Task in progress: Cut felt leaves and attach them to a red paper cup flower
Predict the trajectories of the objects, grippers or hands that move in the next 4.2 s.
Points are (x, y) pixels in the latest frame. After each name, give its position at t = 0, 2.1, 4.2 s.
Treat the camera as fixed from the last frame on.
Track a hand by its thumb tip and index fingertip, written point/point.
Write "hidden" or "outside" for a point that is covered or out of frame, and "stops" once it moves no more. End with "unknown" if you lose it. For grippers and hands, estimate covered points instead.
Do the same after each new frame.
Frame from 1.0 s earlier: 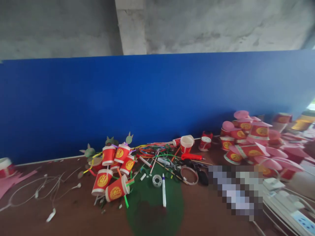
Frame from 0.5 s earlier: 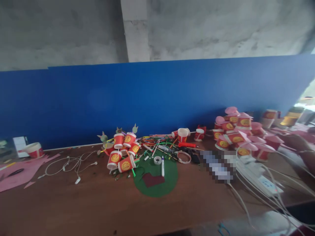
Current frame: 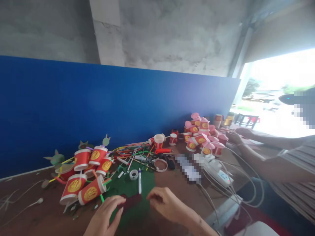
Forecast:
right hand: (156, 201)/(148, 203) (183, 169)/(186, 161) (172, 169)/(168, 167)

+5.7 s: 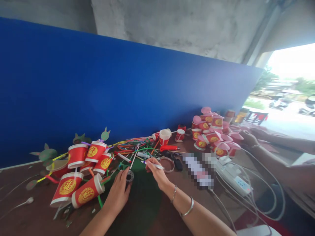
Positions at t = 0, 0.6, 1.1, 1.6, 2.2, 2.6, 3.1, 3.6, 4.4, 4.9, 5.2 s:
white marker pen: (154, 165) (156, 166) (158, 167) (167, 173) (165, 175) (165, 174) (166, 174) (169, 170) stops
right hand: (148, 162)/(147, 165) (150, 162)/(148, 163) (148, 164)/(149, 172) (154, 175)/(160, 176) (156, 178)/(162, 180) (154, 177)/(161, 179) (156, 177)/(162, 179) (159, 172)/(164, 175) (159, 175)/(163, 177) (158, 173)/(163, 176) (158, 173)/(163, 176)

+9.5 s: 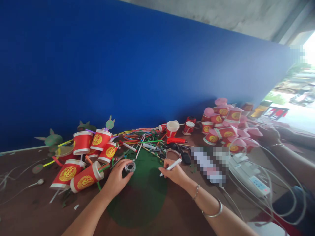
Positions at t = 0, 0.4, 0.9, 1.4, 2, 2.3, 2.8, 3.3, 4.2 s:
white marker pen: (171, 167) (171, 168) (171, 166) (171, 167) (170, 167) (175, 161) (176, 161) (174, 164) (172, 164)
left hand: (131, 171)/(132, 162) (131, 171)/(132, 162) (131, 171)/(132, 162) (131, 171)/(132, 162) (131, 171)/(132, 162) (129, 170)/(131, 160) (128, 173)/(137, 167) (133, 183)/(142, 186) (133, 183)/(142, 185)
right hand: (160, 169)/(166, 171) (162, 170)/(167, 171) (162, 169)/(167, 171) (161, 170)/(167, 172) (160, 169)/(166, 171) (164, 161)/(170, 166) (165, 160)/(171, 165) (165, 166)/(171, 168) (164, 166)/(170, 168)

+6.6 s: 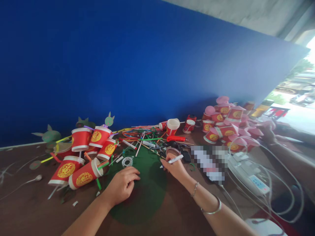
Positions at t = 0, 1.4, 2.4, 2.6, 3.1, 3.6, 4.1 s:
right hand: (162, 160)/(167, 164) (167, 164)/(171, 165) (163, 168)/(168, 169) (163, 169)/(168, 170) (161, 168)/(167, 170) (160, 165)/(166, 168) (159, 164)/(165, 167)

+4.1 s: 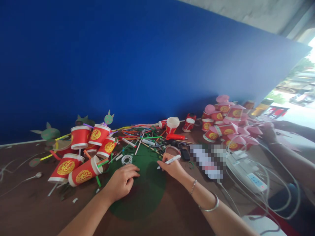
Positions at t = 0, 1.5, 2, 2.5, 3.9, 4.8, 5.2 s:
white marker pen: (169, 162) (171, 162) (171, 160) (169, 156) (160, 165) stops
left hand: (130, 178)/(140, 178) (129, 178)/(140, 178) (130, 173)/(140, 170) (131, 165)/(135, 166) (132, 162)/(136, 165) (135, 166)/(132, 170) (136, 167)/(134, 169)
right hand: (159, 162)/(165, 165) (164, 166)/(168, 166) (159, 159)/(165, 163) (158, 154)/(162, 158) (150, 165)/(153, 168) stops

